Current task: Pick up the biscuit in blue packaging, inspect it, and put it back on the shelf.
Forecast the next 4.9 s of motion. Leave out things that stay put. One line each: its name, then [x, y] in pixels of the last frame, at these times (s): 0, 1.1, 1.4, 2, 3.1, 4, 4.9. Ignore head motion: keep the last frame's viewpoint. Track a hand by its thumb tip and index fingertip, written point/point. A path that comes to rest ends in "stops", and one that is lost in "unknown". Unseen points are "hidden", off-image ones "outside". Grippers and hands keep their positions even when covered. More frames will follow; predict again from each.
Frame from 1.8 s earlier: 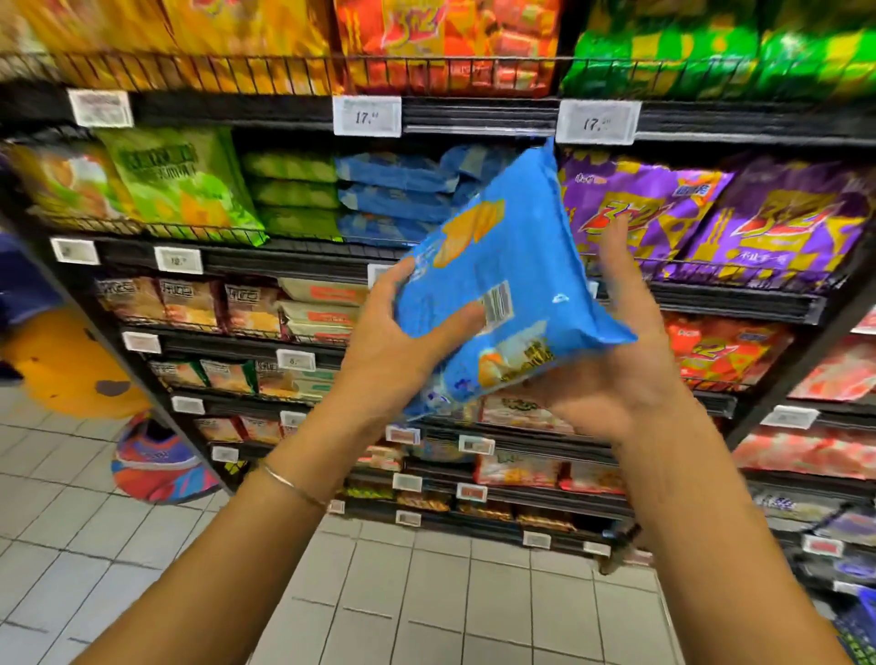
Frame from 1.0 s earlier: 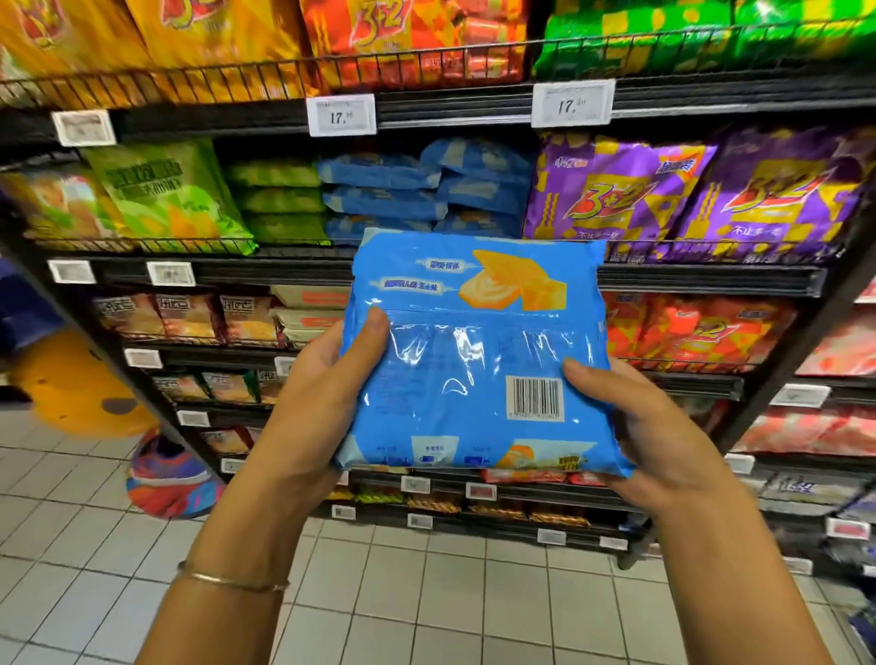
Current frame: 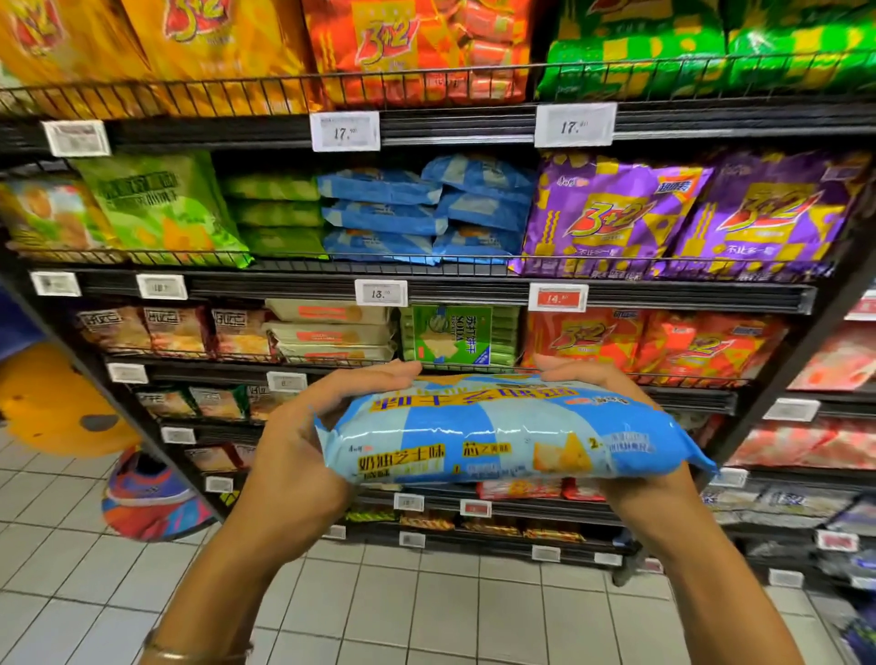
blue biscuit pack: [504, 429] [410, 328] [444, 368] [473, 410] [476, 415] [473, 416] [464, 485]
left hand: [410, 455]/[405, 390] [428, 362]/[408, 325] [426, 366]/[434, 340] [388, 388]/[439, 378] [378, 383]/[433, 388] [353, 372]/[413, 375] [359, 451]/[396, 416]
right hand: [563, 437]/[546, 387] [458, 416]/[460, 355] [506, 370]/[529, 333] [551, 387]/[518, 380] [570, 383]/[524, 378] [564, 400]/[557, 375] [547, 473]/[545, 431]

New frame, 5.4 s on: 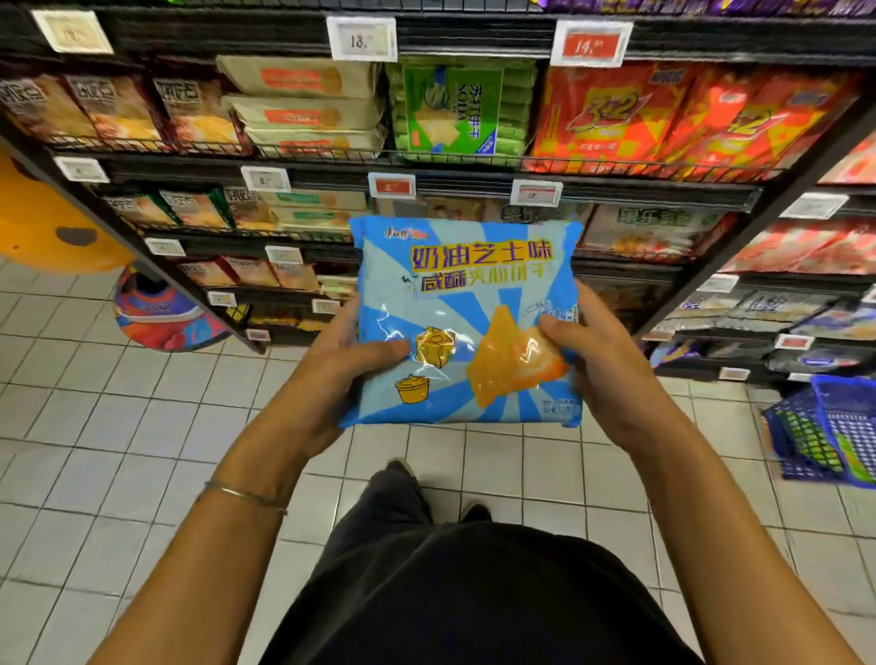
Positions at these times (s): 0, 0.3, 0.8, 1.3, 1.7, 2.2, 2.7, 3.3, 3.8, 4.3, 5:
blue biscuit pack: [467, 322] [459, 348] [473, 326] [461, 306] [509, 327] [491, 326] [510, 325] [471, 302] [441, 257] [477, 314] [477, 270]
left hand: [405, 352]/[407, 306] [393, 365]/[398, 327] [384, 332]/[415, 313] [436, 314]/[459, 325] [416, 316]/[417, 313] [412, 332]/[410, 299] [426, 364]/[418, 301] [343, 258]/[400, 262] [432, 288]/[459, 286] [395, 286]/[420, 291] [405, 314]/[390, 247]
right hand: [538, 324]/[531, 283] [534, 342]/[529, 298] [536, 322]/[521, 311] [502, 311]/[491, 291] [575, 302]/[541, 296] [546, 352]/[530, 318] [535, 364]/[545, 313] [546, 310]/[552, 290] [493, 294]/[494, 268] [561, 268]/[517, 266] [543, 302]/[550, 237]

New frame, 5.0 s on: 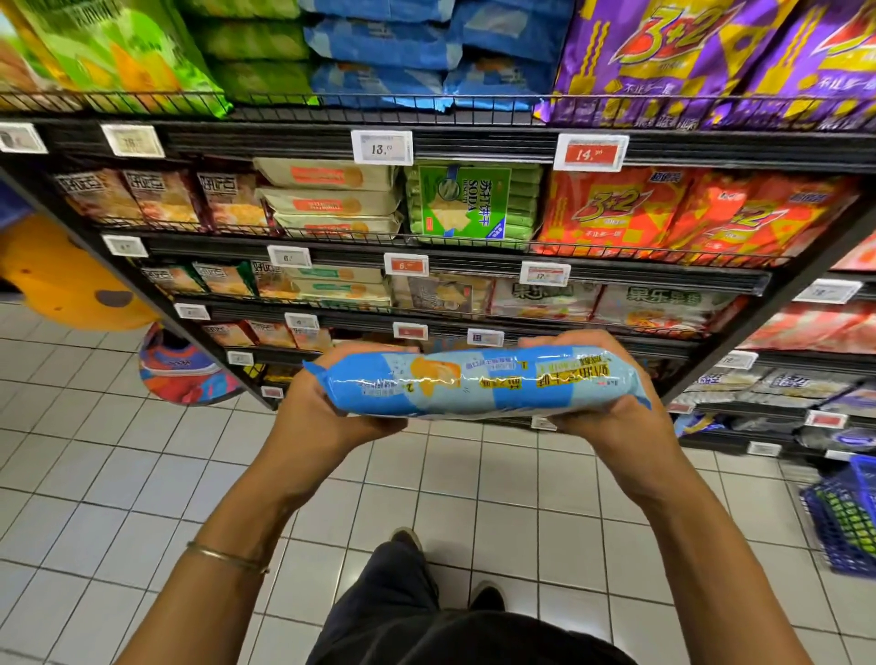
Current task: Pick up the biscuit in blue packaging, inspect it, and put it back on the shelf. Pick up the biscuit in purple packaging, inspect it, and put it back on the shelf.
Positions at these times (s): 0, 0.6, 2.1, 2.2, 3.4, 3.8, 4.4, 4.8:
blue biscuit pack: [479, 380] [456, 297] [444, 24] [442, 37] [417, 44] stops
purple 3+2 biscuit pack: [660, 48] [660, 48] [660, 48] [660, 48] [660, 48] [677, 34] outside [620, 157]
left hand: [408, 418]/[394, 355] [372, 273]/[361, 258] [375, 9]/outside [372, 29]/[356, 8] [574, 52]/[557, 7] [614, 45]/[572, 31] [631, 18]/outside [556, 123]/[555, 134]
right hand: [545, 413]/[551, 349] [519, 299]/[523, 263] [496, 25]/[506, 19] [494, 50]/[500, 45] [697, 70]/[741, 50] [733, 61]/[779, 43] [775, 8]/outside [688, 117]/[668, 121]

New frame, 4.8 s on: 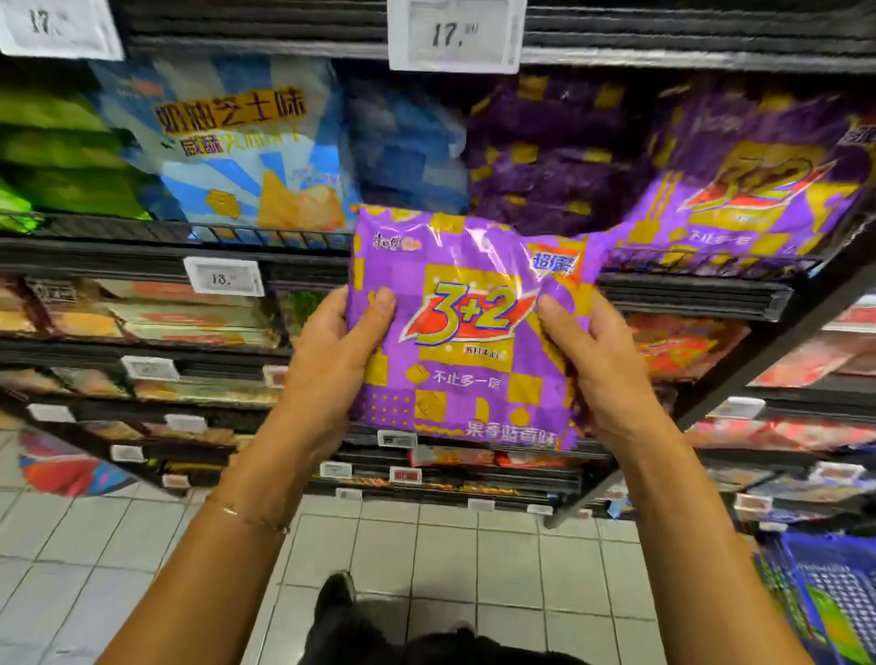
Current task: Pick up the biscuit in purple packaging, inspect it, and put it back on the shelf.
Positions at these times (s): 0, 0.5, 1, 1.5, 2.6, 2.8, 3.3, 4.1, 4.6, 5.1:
purple 3+2 biscuit pack: [472, 329] [445, 442] [425, 470] [388, 555] outside outside outside outside outside outside
left hand: [392, 292]/[400, 297] [366, 398]/[401, 416] [333, 433]/[360, 437] [287, 567]/[290, 489] outside outside outside outside outside outside
right hand: [536, 302]/[526, 287] [498, 393]/[479, 390] [487, 424]/[469, 412] [469, 577]/[463, 496] outside outside/[638, 662] outside outside/[620, 591] outside/[661, 664] outside

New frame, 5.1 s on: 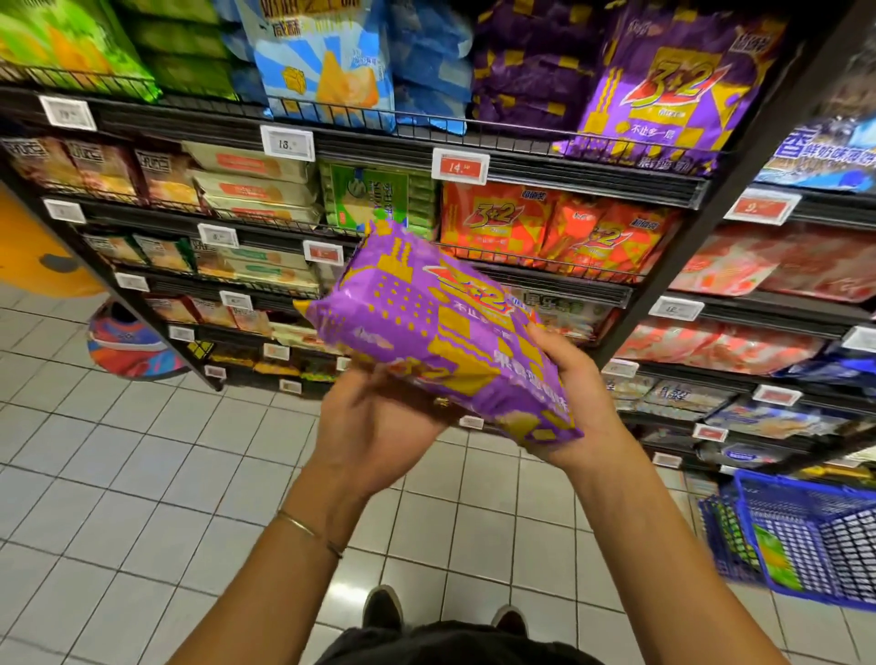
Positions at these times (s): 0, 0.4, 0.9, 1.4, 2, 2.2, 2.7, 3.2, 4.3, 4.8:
purple 3+2 biscuit pack: [445, 333] [445, 349] [468, 366] [470, 377] [469, 377] [471, 378] [470, 398] [457, 406] [445, 404] [446, 353]
left hand: [404, 340]/[450, 313] [364, 333]/[433, 332] [398, 356]/[420, 358] [412, 370]/[421, 355] [402, 366]/[414, 347] [414, 362]/[413, 348] [414, 373]/[410, 352] [390, 366]/[399, 350] [348, 338]/[398, 347] [389, 357]/[460, 367]
right hand: [517, 331]/[487, 327] [514, 341]/[495, 354] [532, 355]/[513, 347] [525, 362]/[519, 345] [528, 350]/[520, 334] [526, 356]/[523, 335] [527, 360]/[518, 341] [516, 368]/[507, 354] [506, 371]/[484, 387] [502, 345]/[473, 360]

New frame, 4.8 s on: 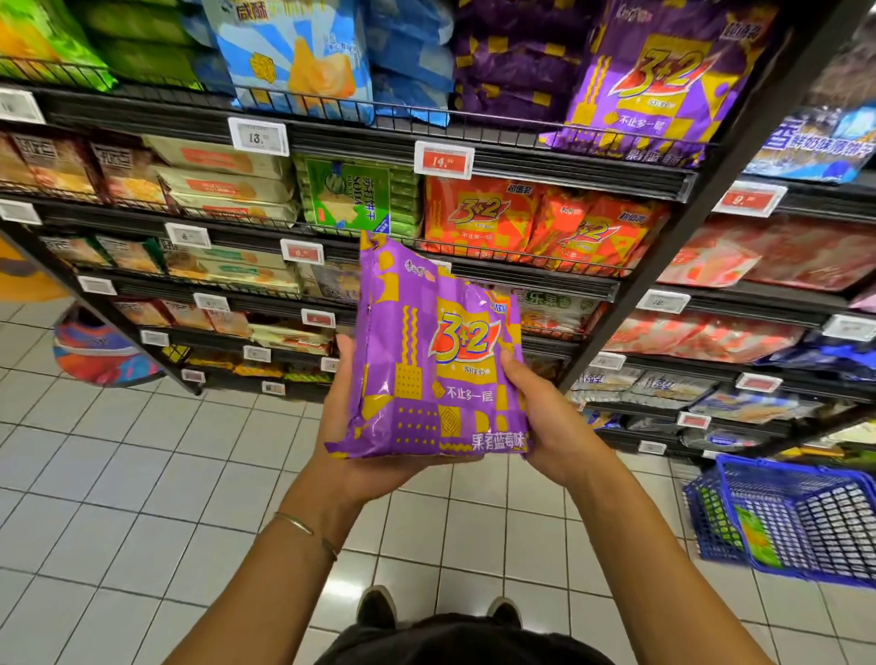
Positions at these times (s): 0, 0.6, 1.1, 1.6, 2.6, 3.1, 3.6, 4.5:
purple 3+2 biscuit pack: [435, 359] [509, 372] [464, 373] [461, 373] [472, 354] [470, 360] [468, 361] [412, 325]
left hand: [376, 366]/[450, 372] [465, 319]/[451, 297] [401, 346]/[413, 356] [388, 341]/[407, 350] [396, 340]/[416, 331] [386, 361]/[411, 342] [387, 344]/[409, 347] [388, 322]/[405, 352]
right hand: [494, 350]/[464, 366] [524, 353]/[487, 338] [519, 367]/[520, 344] [496, 365]/[519, 338] [545, 341]/[527, 325] [547, 352]/[529, 327] [543, 346]/[522, 332] [439, 314]/[456, 302]

